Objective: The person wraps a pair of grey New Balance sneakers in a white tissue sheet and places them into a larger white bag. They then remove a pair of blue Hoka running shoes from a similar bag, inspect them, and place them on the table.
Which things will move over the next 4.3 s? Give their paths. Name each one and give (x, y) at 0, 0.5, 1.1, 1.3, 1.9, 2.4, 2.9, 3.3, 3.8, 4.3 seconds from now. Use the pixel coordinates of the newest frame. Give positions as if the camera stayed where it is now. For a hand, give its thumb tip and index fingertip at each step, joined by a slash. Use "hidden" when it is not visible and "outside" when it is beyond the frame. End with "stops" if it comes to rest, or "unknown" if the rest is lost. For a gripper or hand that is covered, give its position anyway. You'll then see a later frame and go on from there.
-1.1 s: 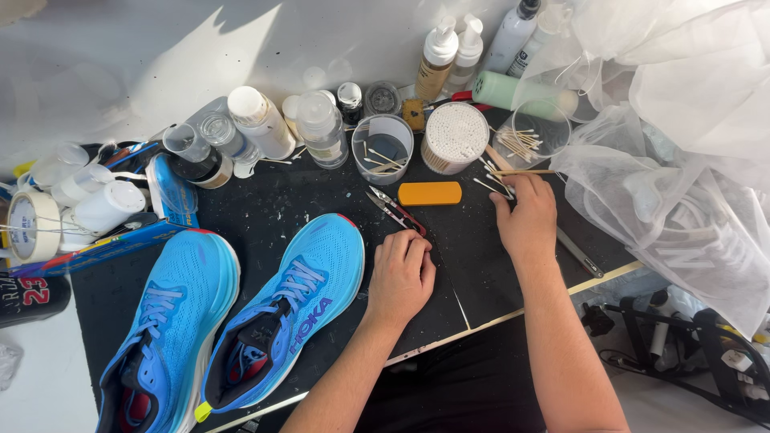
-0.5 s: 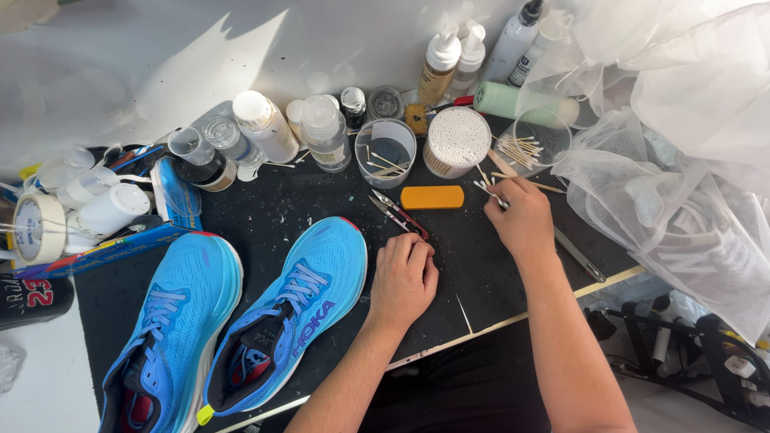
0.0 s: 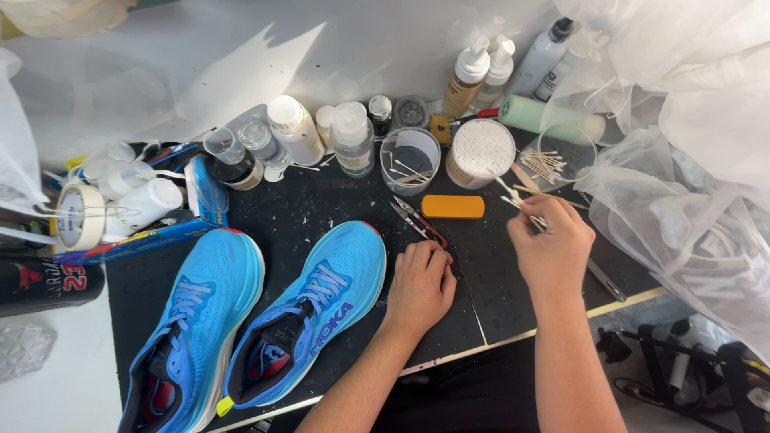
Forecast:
small bunch of used cotton swabs: (520, 202) (415, 167) stops
clear round plastic container with lid: (551, 161) (554, 171) (553, 202) (490, 239) (484, 245) (477, 240) (480, 237) (482, 237) (485, 235) (497, 235)
larger bunch of wooden cotton swabs: (541, 165) (541, 165) (552, 200) (489, 231) hidden hidden hidden hidden hidden (459, 210)
left hand: (448, 270)/(447, 263) (445, 271)/(445, 264) (456, 272)/(455, 266) (480, 268)/(473, 247) (473, 258)/(456, 235) (471, 258)/(447, 234) (461, 254)/(443, 228) (463, 246)/(446, 210) (483, 243)/(463, 225) (461, 226)/(451, 231)
right hand: (519, 212)/(523, 202) (551, 184)/(569, 161) (543, 235)/(559, 236) (487, 267)/(508, 263) (469, 276)/(499, 273) (463, 276)/(493, 254) (464, 275)/(494, 250) (465, 275)/(493, 253) (468, 269)/(500, 246) (490, 268)/(526, 247)

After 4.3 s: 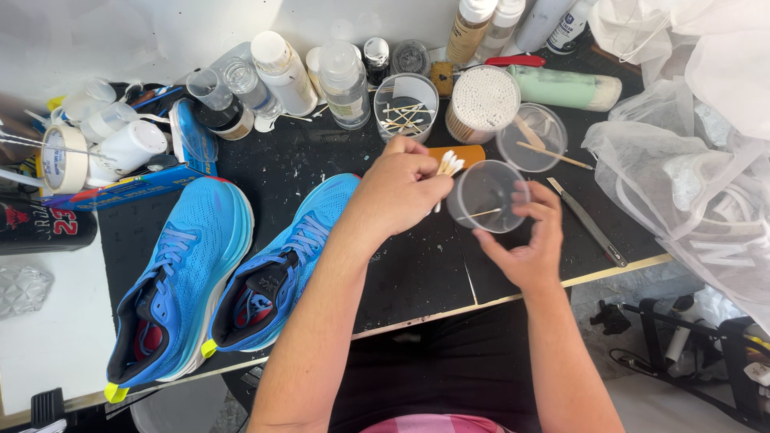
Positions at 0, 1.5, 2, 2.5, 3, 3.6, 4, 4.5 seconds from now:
clear round plastic container with lid: (490, 196) (514, 187) (519, 185) (529, 170) (533, 142) stops
larger bunch of wooden cotton swabs: (446, 167) hidden (458, 186) (462, 188) (471, 188) (455, 193) stops
red-handled thread snips: (403, 169) (403, 169) (403, 169) (403, 169) (403, 169) (388, 158) (337, 162) (268, 166)
left hand: (446, 184)/(436, 189) (482, 188)/(471, 190) (464, 208)/(446, 190) (467, 207)/(449, 179) (477, 237)/(469, 193) (430, 187)/(406, 165) (414, 182)/(391, 175) (234, 172)/(231, 166)
right hand: (478, 231)/(517, 208) (487, 221)/(552, 174) (487, 218)/(603, 173) (512, 194)/(536, 172) (497, 178)/(544, 144) (502, 170)/(542, 145) (488, 230)/(478, 212) (457, 209)/(455, 201)

